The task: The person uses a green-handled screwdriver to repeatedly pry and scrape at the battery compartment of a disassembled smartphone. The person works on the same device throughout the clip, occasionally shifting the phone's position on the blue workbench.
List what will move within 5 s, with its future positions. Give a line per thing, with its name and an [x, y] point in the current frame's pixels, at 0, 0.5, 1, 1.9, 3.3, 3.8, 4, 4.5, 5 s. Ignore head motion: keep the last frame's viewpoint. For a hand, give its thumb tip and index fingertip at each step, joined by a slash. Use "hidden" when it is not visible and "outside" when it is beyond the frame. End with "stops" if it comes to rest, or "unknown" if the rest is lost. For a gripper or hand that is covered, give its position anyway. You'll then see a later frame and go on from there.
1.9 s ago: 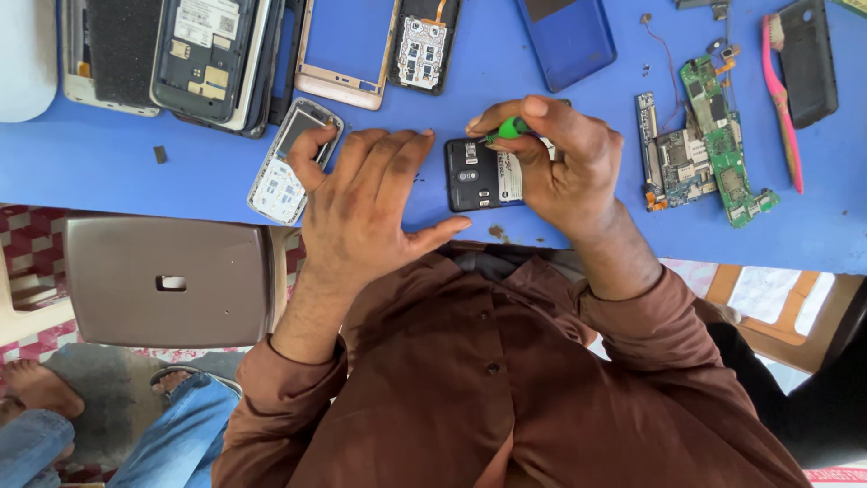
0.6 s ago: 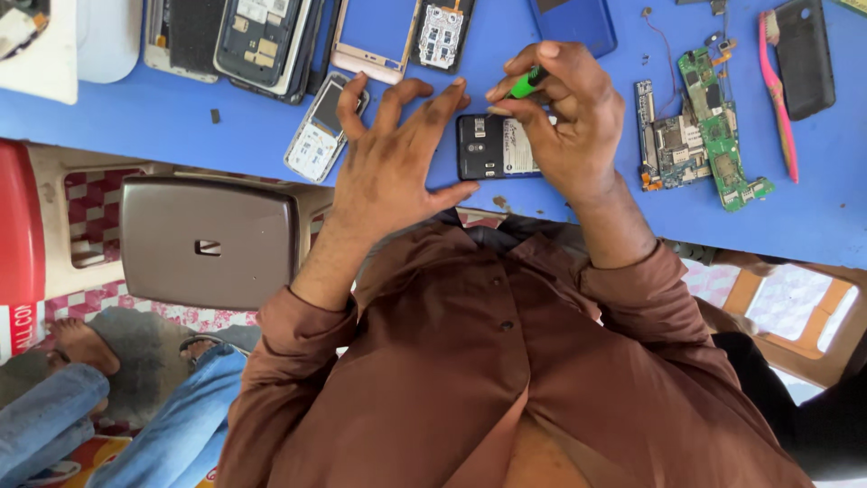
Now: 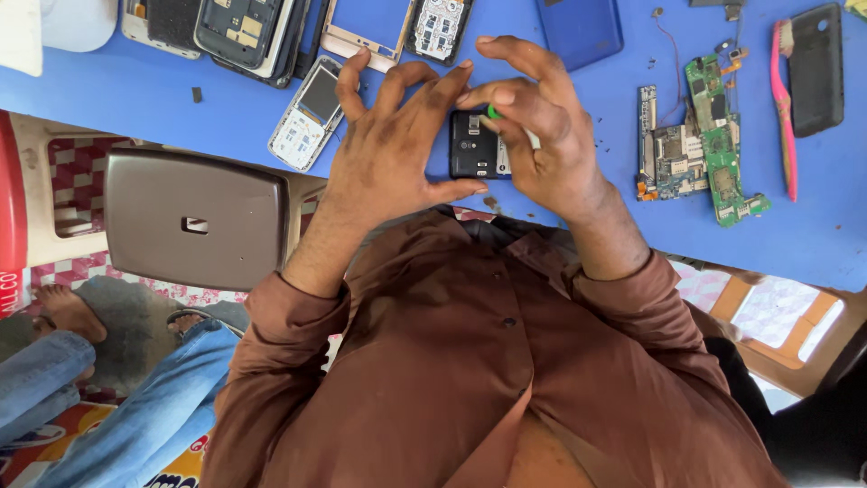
green and black screwdriver: [496, 111] [511, 90] [522, 89] [535, 75] [596, 33] [596, 40] [594, 40] [581, 38] [582, 39]
black smartphone with exposed white battery: [509, 145] [523, 135] [525, 134] [527, 134] [527, 134] [512, 139] stops
left hand: [486, 194]/[465, 66] [466, 124]/[468, 72] [467, 100]/[477, 85] [494, 115]/[490, 104] [503, 116]/[492, 105] [443, 101]/[432, 104] [426, 127]/[412, 124] [425, 157]/[415, 133] [444, 147]/[425, 136]
right hand: [490, 112]/[505, 90] [490, 103]/[515, 60] [507, 95]/[533, 55] [522, 83]/[555, 34] [574, 41]/outside [579, 38]/outside [575, 44]/outside [562, 40]/outside [563, 43]/outside

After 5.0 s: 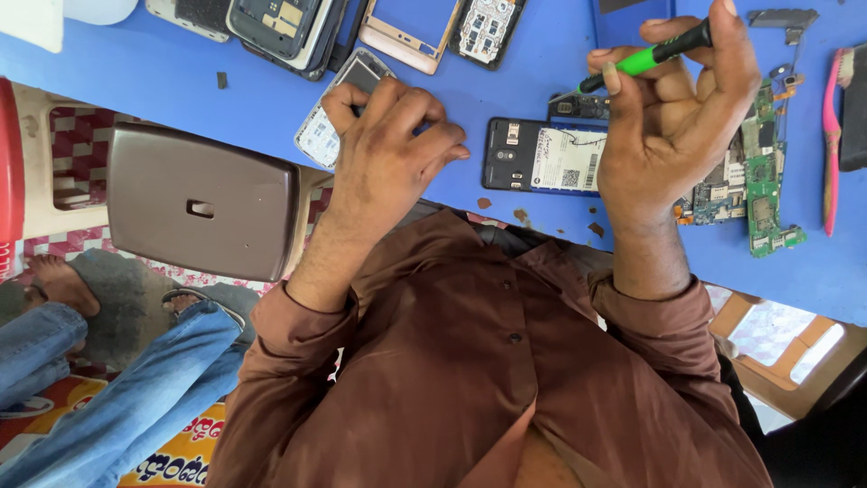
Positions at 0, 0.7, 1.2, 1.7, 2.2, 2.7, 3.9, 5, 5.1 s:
green and black screwdriver: [637, 62] [636, 68] [624, 77] [600, 65] [590, 65] [571, 82] [528, 113] stops
left hand: [473, 155]/[454, 142] [463, 131]/[450, 125] [439, 115]/[445, 107] [451, 117]/[440, 114] [469, 147]/[451, 91] [496, 216]/[496, 88] [493, 206]/[500, 88] [493, 210]/[476, 53] [491, 206]/[479, 54]
right hand: [613, 63]/[720, 21] [616, 66]/[724, 25] [610, 73]/[716, 31] [580, 68]/[682, 14] [573, 66]/[665, 9] [552, 88]/[632, 28] [499, 124]/[553, 84] [515, 136]/[542, 86] [511, 125]/[552, 77]

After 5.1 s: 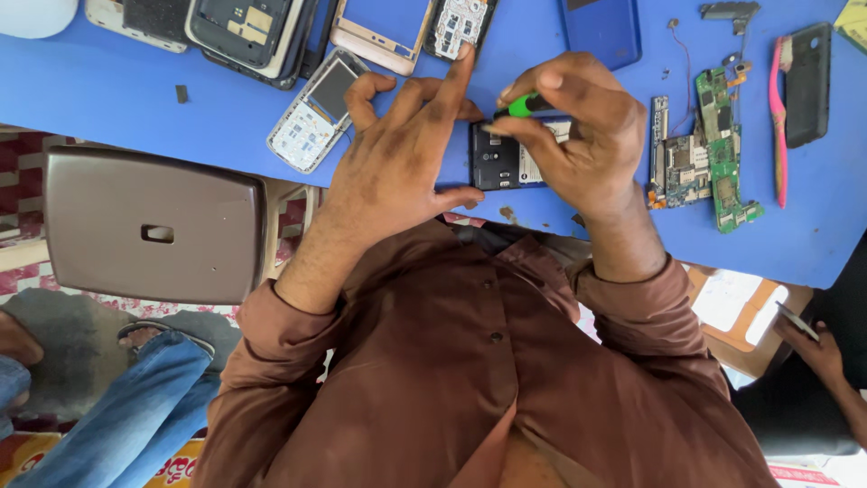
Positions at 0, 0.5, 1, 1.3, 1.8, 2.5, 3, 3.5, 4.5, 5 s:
green and black screwdriver: [522, 106] [515, 113] [514, 112] [512, 114] [515, 107] [519, 106] [522, 104] [525, 95] [549, 97] [573, 84]
left hand: [479, 205]/[463, 53] [476, 203]/[465, 56] [473, 206]/[465, 58] [473, 206]/[463, 62] [474, 202]/[467, 58] [476, 206]/[465, 56] [463, 146]/[456, 109] [474, 146]/[474, 111] [476, 139]/[474, 120] [480, 132]/[476, 125]
right hand: [498, 123]/[543, 72] [502, 120]/[527, 85] [492, 123]/[517, 85] [504, 118]/[537, 97] [504, 114]/[535, 76] [507, 111]/[542, 74] [503, 126]/[551, 76] [508, 111]/[555, 60] [533, 93]/[602, 55] [554, 86]/[643, 34]

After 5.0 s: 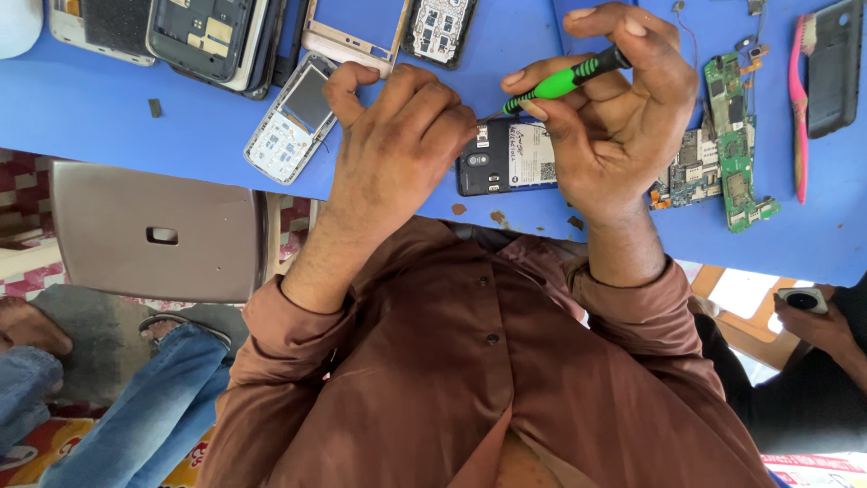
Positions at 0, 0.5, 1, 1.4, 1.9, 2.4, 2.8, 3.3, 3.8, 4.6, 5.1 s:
green and black screwdriver: [557, 84] [563, 81] [568, 78] [576, 71] [583, 71] [584, 69] [591, 67] [568, 70] [567, 63] [587, 60] [587, 60]
left hand: [466, 132]/[460, 127] [456, 134]/[461, 121] [472, 130]/[465, 121] [476, 118]/[464, 113] [464, 123]/[457, 131] [457, 98]/[446, 117] [452, 99]/[445, 124] [461, 99]/[450, 112] [457, 94]/[453, 105] [406, 115]/[404, 117] [408, 108]/[408, 119]
right hand: [541, 83]/[629, 28] [548, 80]/[644, 23] [551, 78]/[653, 20] [549, 73]/[663, 8] [554, 75]/[675, 12] [557, 73]/[674, 14] [562, 71]/[679, 14] [538, 73]/[639, 12] [536, 69]/[636, 2] [565, 60]/[658, 16] [568, 59]/[663, 9]

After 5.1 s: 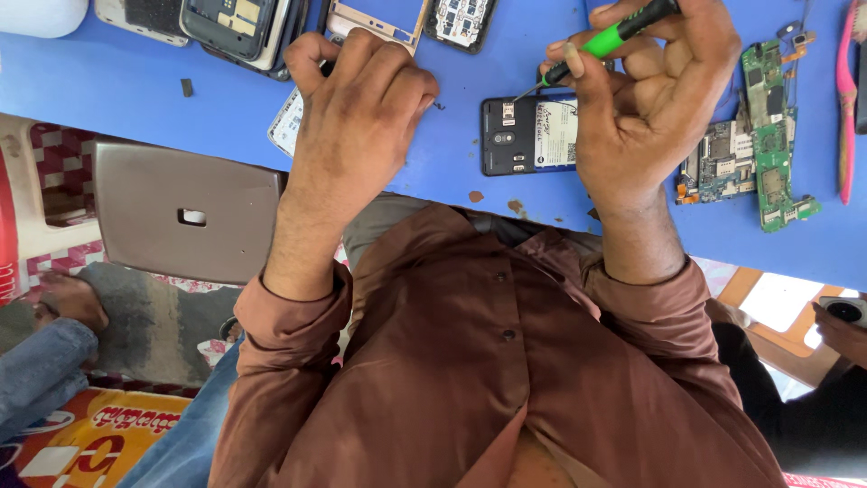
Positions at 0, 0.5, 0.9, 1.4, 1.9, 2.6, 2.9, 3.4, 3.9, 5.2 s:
green and black screwdriver: [603, 42] [600, 44] [600, 44] [601, 44] [727, 50] [807, 171] [766, 147] [789, 135] [785, 118] [796, 142]
left hand: [420, 94]/[420, 105] [422, 91]/[416, 99] [416, 97]/[420, 100] [412, 97]/[421, 93] [448, 141]/[429, 107] [513, 176]/[521, 94] [507, 168]/[520, 93] stops
right hand: [585, 43]/outside [576, 45]/outside [579, 42]/outside [580, 45]/outside [701, 38]/[865, 3] [784, 158]/outside [740, 143]/[857, 140] [761, 127]/outside [761, 107]/outside [768, 132]/outside

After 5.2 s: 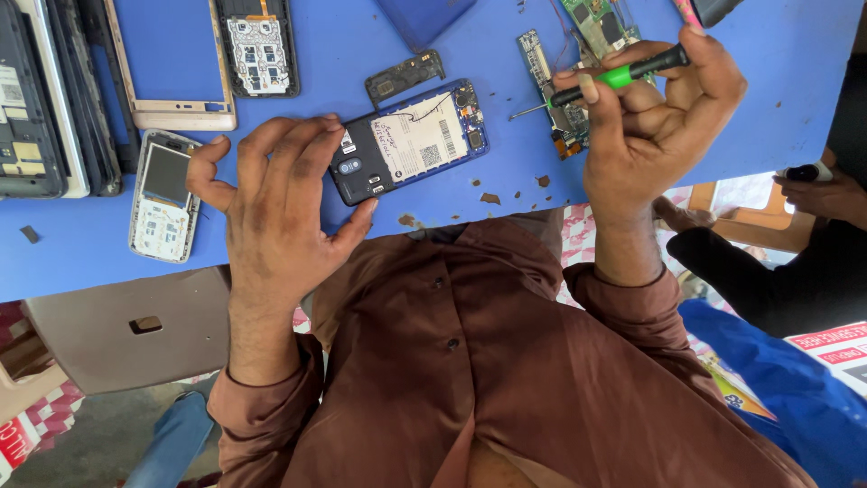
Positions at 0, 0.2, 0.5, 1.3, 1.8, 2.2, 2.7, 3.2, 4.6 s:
green and black screwdriver: [614, 79] [614, 79] [617, 69] [621, 67] [629, 72] [638, 78] [659, 74] [671, 73] [675, 74]
left hand: [369, 203]/[331, 139] [370, 201]/[332, 139] [369, 200]/[331, 138] [398, 191]/[367, 153] [519, 131]/[505, 111] [505, 95]/[499, 114] [502, 121]/[498, 100] [504, 127]/[484, 121] [528, 120]/[509, 101]
right hand: [592, 74]/[691, 39] [589, 76]/[689, 38] [596, 68]/[687, 35] [600, 60]/[696, 32] [609, 66]/[701, 41] [619, 76]/[719, 52] [638, 68]/[741, 52] [649, 68]/[755, 51] [652, 67]/[754, 52]

